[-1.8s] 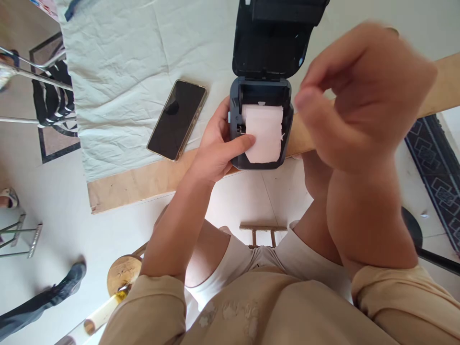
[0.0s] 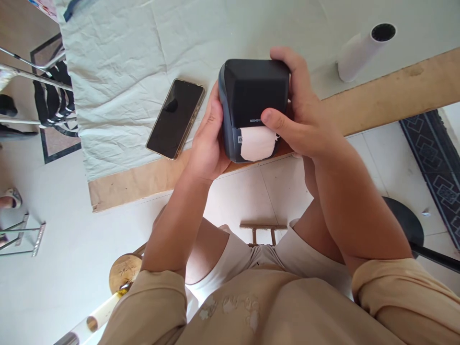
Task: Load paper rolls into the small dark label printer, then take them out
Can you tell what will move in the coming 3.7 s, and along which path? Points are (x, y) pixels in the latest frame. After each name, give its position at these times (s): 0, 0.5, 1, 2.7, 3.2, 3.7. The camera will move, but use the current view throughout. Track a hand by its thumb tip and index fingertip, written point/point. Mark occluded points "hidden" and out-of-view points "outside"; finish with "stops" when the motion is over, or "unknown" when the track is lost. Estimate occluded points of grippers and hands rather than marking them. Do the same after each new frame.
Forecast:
short white paper roll with small core: (257, 142) (253, 148) (257, 116) (303, 87) stops
long white paper roll with wide black core: (365, 53) (365, 53) (365, 53) (356, 56) (395, 39) (343, 40)
left hand: (218, 89)/(241, 73) (219, 81)/(239, 77) (241, 101)/(246, 88) (228, 97)/(247, 95) (230, 95)/(244, 95) (226, 102)/(246, 99)
right hand: (256, 122)/(257, 57) (258, 140)/(264, 62) (273, 111)/(262, 101) (332, 94)/(350, 37) (417, 22)/(403, 7) (303, 87)/(319, 64)

